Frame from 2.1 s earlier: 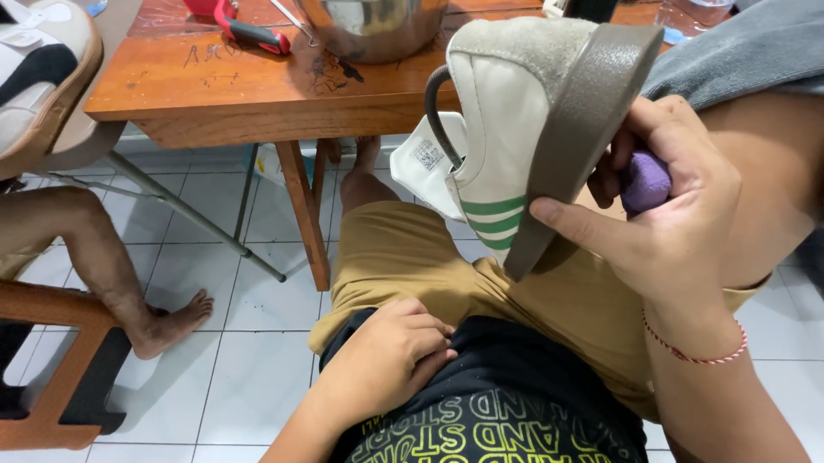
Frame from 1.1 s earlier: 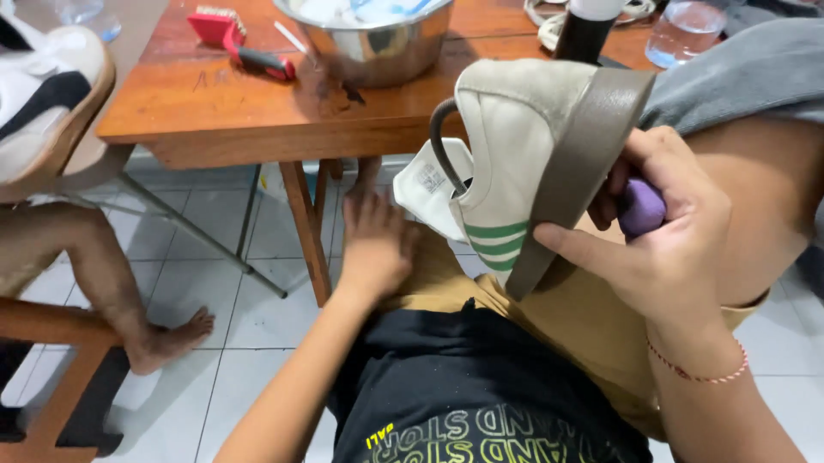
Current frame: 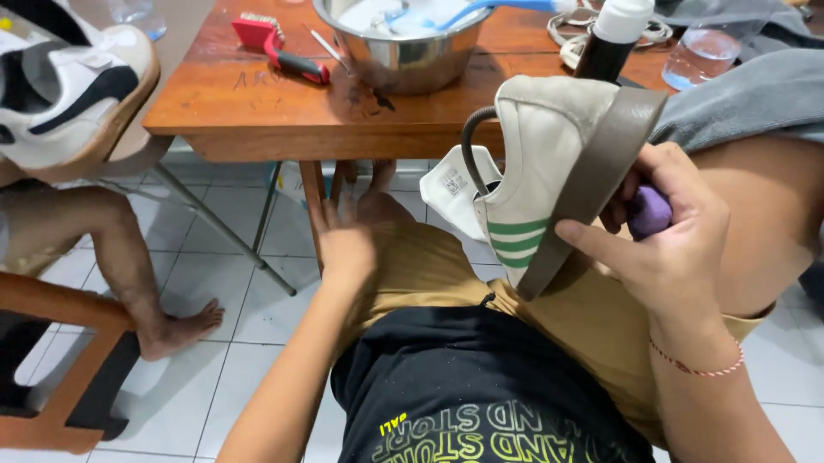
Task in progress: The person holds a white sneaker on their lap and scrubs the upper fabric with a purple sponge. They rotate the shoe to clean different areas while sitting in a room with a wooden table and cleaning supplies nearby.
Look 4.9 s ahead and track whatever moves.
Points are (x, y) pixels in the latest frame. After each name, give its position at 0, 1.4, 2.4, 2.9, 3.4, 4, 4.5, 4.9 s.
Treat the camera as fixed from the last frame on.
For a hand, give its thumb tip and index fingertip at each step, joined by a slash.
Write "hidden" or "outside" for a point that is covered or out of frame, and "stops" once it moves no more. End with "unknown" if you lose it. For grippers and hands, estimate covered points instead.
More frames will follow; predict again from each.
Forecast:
white sneaker with green stripes: (551, 177) (529, 220) (473, 313) (492, 320) (496, 317) (468, 298) (467, 299) (482, 304)
purple sponge: (649, 211) (639, 246) (576, 272) (569, 246) (555, 238) (539, 232) stops
left hand: (378, 243)/(367, 234) (369, 287)/(382, 273) (479, 345)/(467, 295) (521, 371)/(490, 311) (522, 367)/(495, 307) (503, 327)/(462, 291) (487, 315)/(458, 294) (489, 353)/(480, 294)
right hand: (558, 217)/(603, 162) (548, 261)/(583, 194) (626, 287)/(559, 232) (584, 250)/(581, 221) (571, 233)/(573, 212) (532, 245)/(563, 199) (526, 245)/(541, 207) (528, 242)/(541, 204)

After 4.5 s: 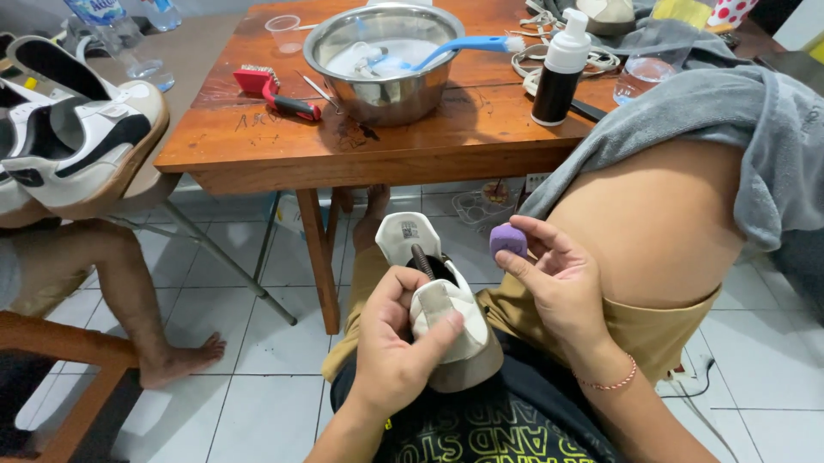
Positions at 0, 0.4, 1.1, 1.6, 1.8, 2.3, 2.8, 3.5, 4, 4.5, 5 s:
white sneaker with green stripes: (444, 306) (455, 307) (447, 321) (447, 341) (450, 339) (459, 342) (458, 337) (448, 329) (450, 330) (444, 325) (447, 324)
purple sponge: (507, 242) (509, 240) (503, 244) (521, 252) (559, 305) (528, 339) (504, 402) (508, 376) (505, 368) (501, 372) (492, 355)
left hand: (463, 319)/(436, 302) (463, 350)/(454, 299) (420, 296)/(437, 325) (423, 344)/(449, 363) (430, 336)/(447, 358) (453, 337)/(458, 363) (450, 328)/(455, 355) (429, 309)/(434, 335) (436, 313)/(442, 336) (425, 307)/(434, 331) (428, 308)/(437, 332)
right hand: (500, 257)/(511, 222) (501, 255)/(511, 219) (499, 257)/(507, 219) (519, 273)/(539, 227) (551, 313)/(566, 281) (552, 391)/(509, 364) (537, 431)/(494, 419) (496, 393)/(505, 350) (489, 381)/(509, 349) (488, 381)/(500, 356) (480, 366)/(490, 351)

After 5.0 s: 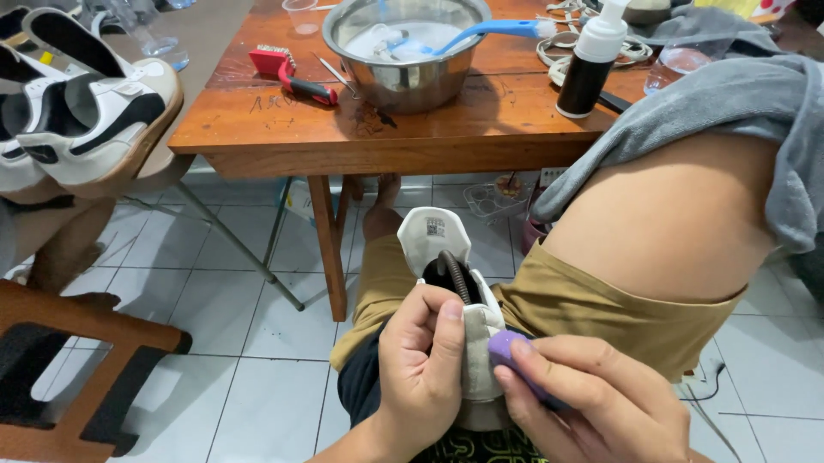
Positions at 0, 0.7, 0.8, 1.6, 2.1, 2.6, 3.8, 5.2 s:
white sneaker with green stripes: (469, 322) (462, 317) (464, 316) (452, 316) (454, 311) (462, 307) stops
purple sponge: (518, 358) (518, 366) (507, 345) (497, 352) (493, 332) (491, 323) (491, 329) (505, 341)
left hand: (450, 305)/(458, 329) (440, 296)/(451, 319) (442, 299)/(454, 322) (430, 296)/(440, 322) (425, 294)/(437, 321) (445, 300)/(455, 325) (437, 297)/(449, 322) (444, 298)/(457, 322)
right hand: (505, 368)/(517, 354) (509, 377)/(522, 360) (495, 361)/(509, 345) (492, 367)/(504, 353) (490, 354)/(498, 332) (495, 349)/(506, 307) (502, 351)/(501, 323) (504, 357)/(500, 321)

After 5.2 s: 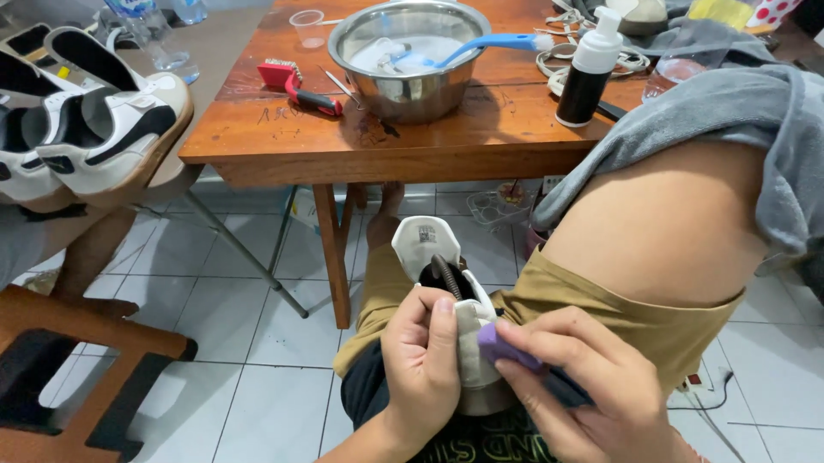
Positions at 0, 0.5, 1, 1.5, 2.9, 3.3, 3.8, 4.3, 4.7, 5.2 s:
white sneaker with green stripes: (463, 315) (474, 328) (476, 321) (476, 323) (464, 318) (458, 315) (461, 317) (486, 331) (477, 327) (469, 327)
purple sponge: (505, 346) (497, 303) (507, 288) (519, 316) (499, 319) (486, 320) (509, 344) (568, 285) (575, 278) (541, 339)
left hand: (446, 304)/(459, 328) (467, 316)/(475, 336) (456, 305)/(468, 327) (462, 312)/(471, 336) (442, 305)/(457, 326) (432, 302)/(446, 326) (440, 306)/(455, 328) (491, 335)/(502, 360) (514, 349)/(482, 355) (445, 298)/(465, 344)
right hand: (504, 362)/(500, 326) (501, 322)/(494, 285) (505, 312)/(506, 272) (513, 326)/(516, 285) (500, 339)/(500, 303) (496, 346)/(499, 321) (504, 363)/(508, 337) (572, 301)/(584, 256) (582, 293)/(591, 248) (549, 354)/(545, 320)

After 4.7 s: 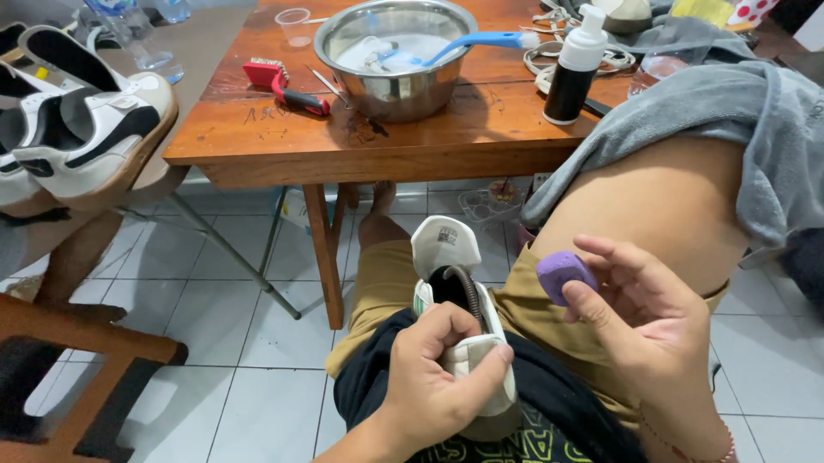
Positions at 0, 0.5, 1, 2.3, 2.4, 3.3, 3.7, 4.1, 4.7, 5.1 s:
purple sponge: (565, 277) (531, 338) (497, 384) (508, 354) (525, 335) (536, 327) (528, 334) (538, 309) (497, 384) (502, 383)
left hand: (505, 348)/(473, 355) (436, 298)/(457, 344) (453, 299)/(458, 340) (491, 360)/(482, 343) (496, 377)/(485, 341) (537, 413)/(510, 338) (539, 412)/(515, 336) (539, 411)/(516, 336) (529, 406)/(510, 341) (529, 404)/(508, 341)
right hand: (572, 292)/(581, 246) (539, 353)/(535, 319) (527, 395)/(491, 369) (540, 365)/(519, 329) (550, 345)/(526, 314) (551, 362)/(506, 337) (547, 370)/(504, 337) (556, 360)/(512, 320) (525, 408)/(486, 378) (536, 395)/(498, 368)

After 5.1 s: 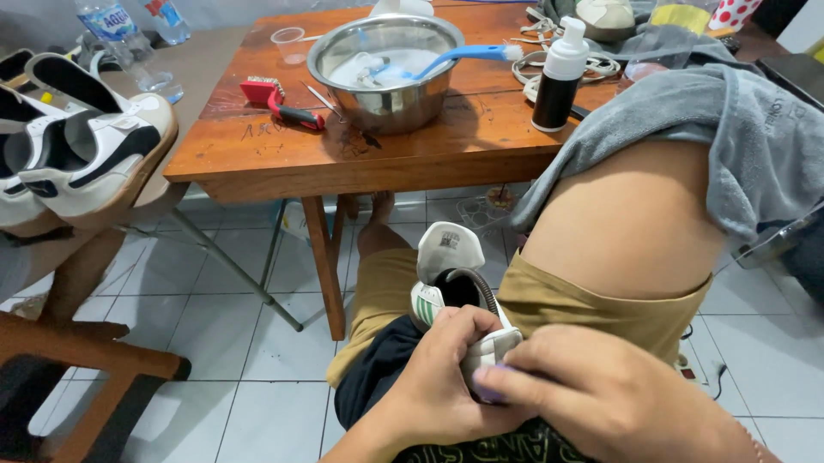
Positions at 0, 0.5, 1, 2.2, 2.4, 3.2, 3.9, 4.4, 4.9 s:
white sneaker with green stripes: (469, 322) (455, 323) (396, 312) (429, 302) stops
purple sponge: (492, 385) (614, 279) (652, 263) (493, 341) (482, 314) (472, 310) (476, 324) (481, 307) (489, 323)
left hand: (522, 405)/(499, 343) (481, 323)/(461, 338) (383, 335)/(362, 287) (497, 353)/(437, 282) (502, 358)/(440, 282) (505, 359)/(437, 284) (497, 346)/(429, 282) (506, 357)/(440, 286) (507, 356)/(438, 285)
right hand: (526, 395)/(488, 369) (619, 305)/(623, 249) (662, 277)/(635, 256) (485, 353)/(488, 304) (475, 334)/(480, 283) (472, 333)/(471, 283) (467, 334)/(472, 289) (471, 323)/(481, 278) (476, 335)/(485, 291)

